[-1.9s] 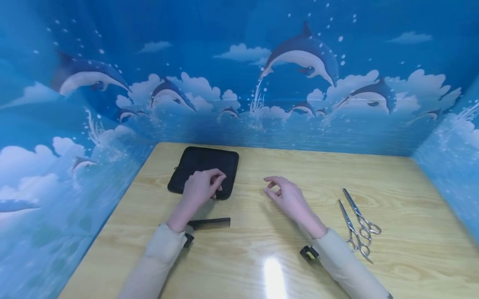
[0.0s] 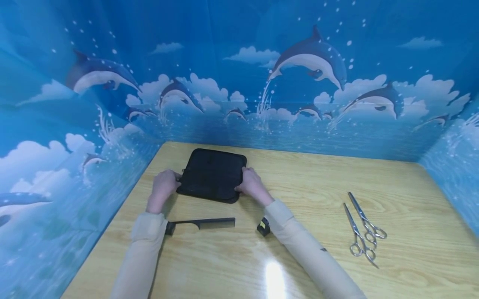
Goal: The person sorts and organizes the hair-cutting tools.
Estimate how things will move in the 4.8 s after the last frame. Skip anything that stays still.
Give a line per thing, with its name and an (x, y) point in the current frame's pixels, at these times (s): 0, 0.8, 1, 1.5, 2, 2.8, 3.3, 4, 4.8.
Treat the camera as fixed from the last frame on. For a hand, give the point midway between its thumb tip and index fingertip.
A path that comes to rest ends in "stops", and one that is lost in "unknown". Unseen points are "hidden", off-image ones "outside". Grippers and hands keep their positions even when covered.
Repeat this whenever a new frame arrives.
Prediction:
black zippered tool case: (213, 175) (221, 179) (225, 179) (231, 181) (239, 182) (253, 185) (262, 187) (271, 192) (278, 197)
left hand: (180, 180) (188, 183) (191, 184) (199, 186) (206, 188) (221, 192) (229, 194) (238, 200) (244, 205)
right hand: (239, 177) (248, 180) (252, 181) (259, 182) (268, 183) (283, 186) (291, 189) (301, 193) (308, 198)

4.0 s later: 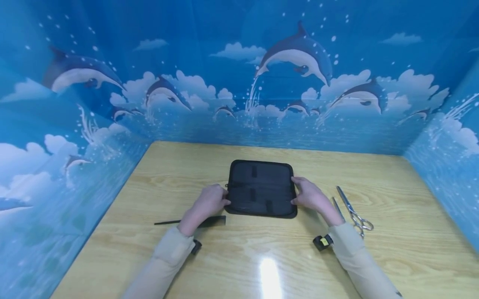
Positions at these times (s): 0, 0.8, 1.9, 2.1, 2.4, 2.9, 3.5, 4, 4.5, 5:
black zippered tool case: (261, 189) (268, 193) (271, 198) (271, 200) stops
black tail comb: (202, 222) (202, 222) (202, 222) (202, 222) (202, 222) (202, 222) (202, 222) (197, 221) (200, 209) (239, 187)
left hand: (228, 198) (234, 203) (237, 211) (237, 213) (237, 213) (236, 214) (215, 220) (216, 223) (220, 210) (250, 175)
right hand: (291, 189) (298, 194) (304, 200) (304, 202) (304, 203) (304, 204) (304, 204) (304, 204) (302, 199) (282, 179)

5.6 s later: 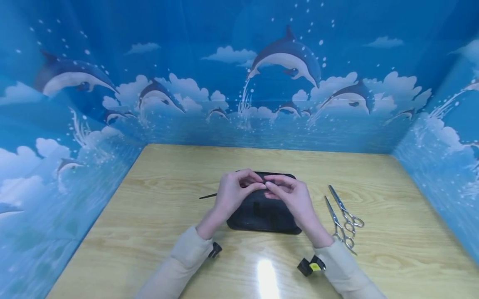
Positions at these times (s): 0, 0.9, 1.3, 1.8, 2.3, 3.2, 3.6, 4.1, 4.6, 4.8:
black tail comb: (238, 189) (240, 184) (263, 168) (286, 176) (293, 183) (279, 185) (280, 186) (269, 186) stops
left hand: (263, 183) (261, 180) (231, 157) (224, 172) (231, 184) stops
right hand: (266, 181) (268, 180) (293, 167) (316, 174) (322, 180) (306, 183) (307, 187) (298, 188) stops

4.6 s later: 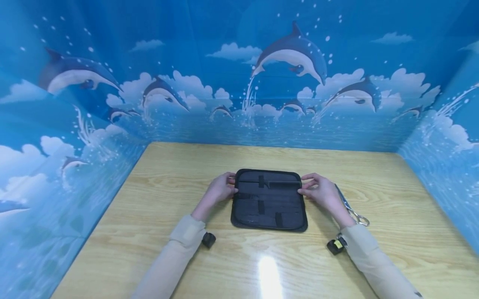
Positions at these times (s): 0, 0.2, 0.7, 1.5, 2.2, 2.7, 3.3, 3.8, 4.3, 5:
silver thinning shears: (349, 208) (349, 208) (349, 208) (349, 208) (349, 208) (349, 208) (350, 209) (350, 205) (334, 180) (280, 184)
left hand: (236, 183) (236, 183) (236, 183) (236, 183) (236, 182) (236, 182) (236, 183) (236, 182) (240, 172) (260, 186)
right hand: (300, 184) (300, 185) (299, 186) (296, 186) (302, 185) (345, 195) (347, 206) (348, 203) (332, 176) (279, 182)

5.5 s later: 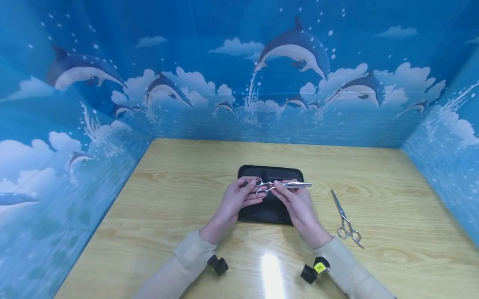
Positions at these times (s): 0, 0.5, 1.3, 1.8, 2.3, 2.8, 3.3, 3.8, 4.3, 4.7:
silver thinning shears: (278, 184) (269, 183) (234, 193) (233, 195) (234, 197) (243, 199) (246, 200) (251, 200) (256, 200) (257, 201)
left hand: (257, 180) (248, 177) (216, 186) (215, 189) (219, 192) (224, 198) (228, 202) (233, 202) stops
right hand: (278, 183) (280, 182) (296, 203) unknown

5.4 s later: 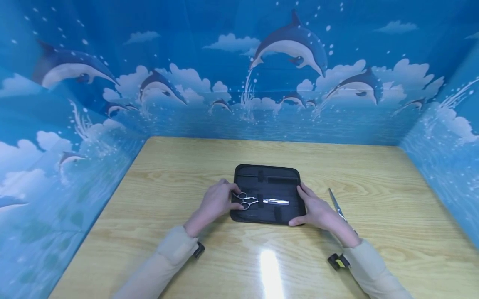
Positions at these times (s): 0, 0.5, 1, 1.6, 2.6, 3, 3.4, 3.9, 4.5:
silver pointed cutting scissors: (341, 214) (341, 214) (341, 214) (341, 214) (340, 218) (339, 217) (338, 217) (334, 214) (292, 192)
left hand: (242, 202) (247, 202) (248, 201) (248, 201) (240, 199) (240, 199) (240, 198) (240, 195) (261, 185)

